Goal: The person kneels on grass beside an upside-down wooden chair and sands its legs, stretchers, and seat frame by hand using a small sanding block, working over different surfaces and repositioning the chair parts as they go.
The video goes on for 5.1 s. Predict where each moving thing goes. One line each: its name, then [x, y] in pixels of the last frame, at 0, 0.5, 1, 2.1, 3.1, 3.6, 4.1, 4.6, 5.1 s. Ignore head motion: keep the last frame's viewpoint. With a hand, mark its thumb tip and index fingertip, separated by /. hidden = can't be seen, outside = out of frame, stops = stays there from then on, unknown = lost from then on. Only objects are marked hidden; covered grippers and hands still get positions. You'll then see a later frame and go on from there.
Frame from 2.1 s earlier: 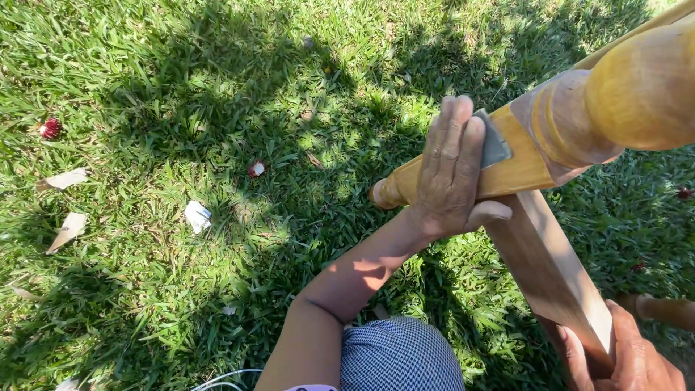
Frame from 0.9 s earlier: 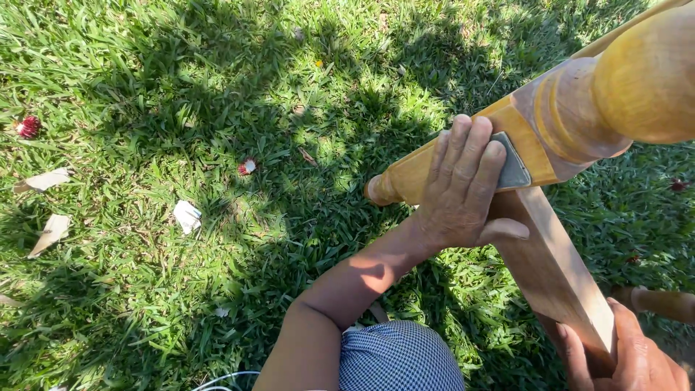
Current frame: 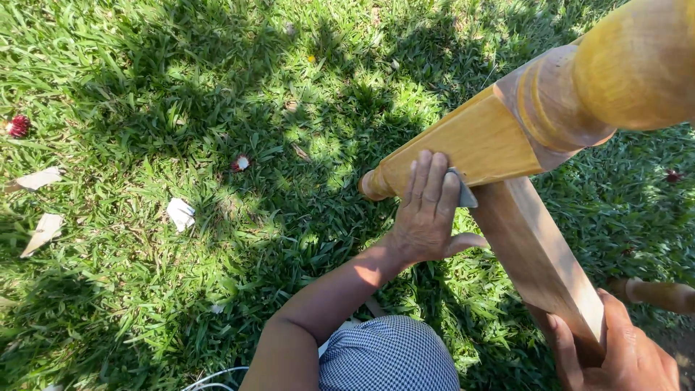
small dark gray sanding pad: [462, 190] [400, 183] [389, 165] [402, 155] [424, 156] [562, 162] [599, 128] [592, 136] [557, 111]
left hand: [483, 242]/[447, 171] [439, 222]/[393, 169] [430, 206]/[382, 150] [429, 201]/[389, 142] [428, 166]/[418, 132] [526, 162]/[585, 148] [567, 144]/[615, 118] [553, 153]/[607, 128] [510, 140]/[570, 111]
right hand: [554, 324]/[594, 290] [554, 321]/[598, 288] [555, 326]/[589, 291] [558, 326]/[604, 296] [564, 299]/[617, 279] [581, 312]/[635, 287] [576, 326]/[642, 292] [583, 331]/[651, 299] [583, 334]/[649, 303]

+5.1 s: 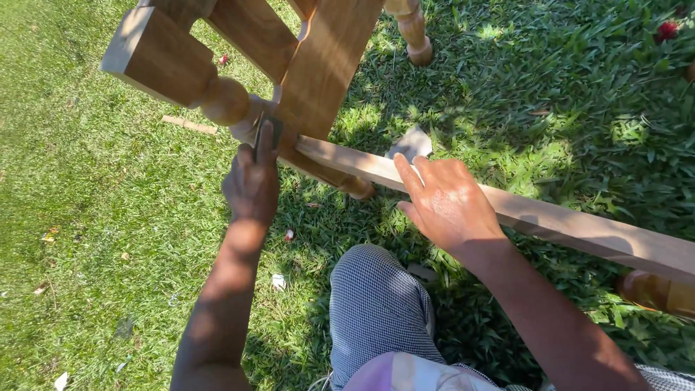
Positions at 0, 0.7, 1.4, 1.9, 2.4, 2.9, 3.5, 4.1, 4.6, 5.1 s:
small dark gray sanding pad: [269, 131] [273, 142] [260, 128] [288, 124] [290, 117] [279, 110] [273, 138] [278, 143] [304, 164] [306, 170]
left hand: [274, 160]/[270, 127] [261, 170]/[268, 137] [260, 162]/[265, 125] [281, 146]/[284, 113] [285, 144]/[284, 107] [285, 140]/[283, 105] [264, 165]/[270, 129] [266, 173]/[270, 137] [292, 192]/[301, 157] [299, 194]/[307, 165]

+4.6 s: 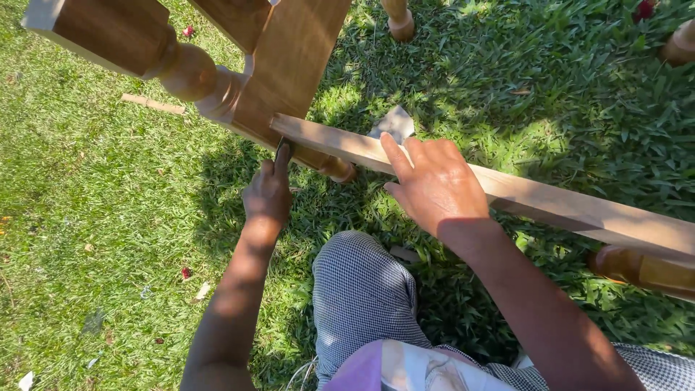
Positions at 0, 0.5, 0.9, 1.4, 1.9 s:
small dark gray sanding pad: [285, 150] [287, 155] [262, 138] [247, 133] [306, 158]
left hand: [274, 179]/[281, 142] [281, 181]/[288, 151] [256, 163]/[256, 134] [246, 154]/[241, 127] [303, 181]/[304, 151]

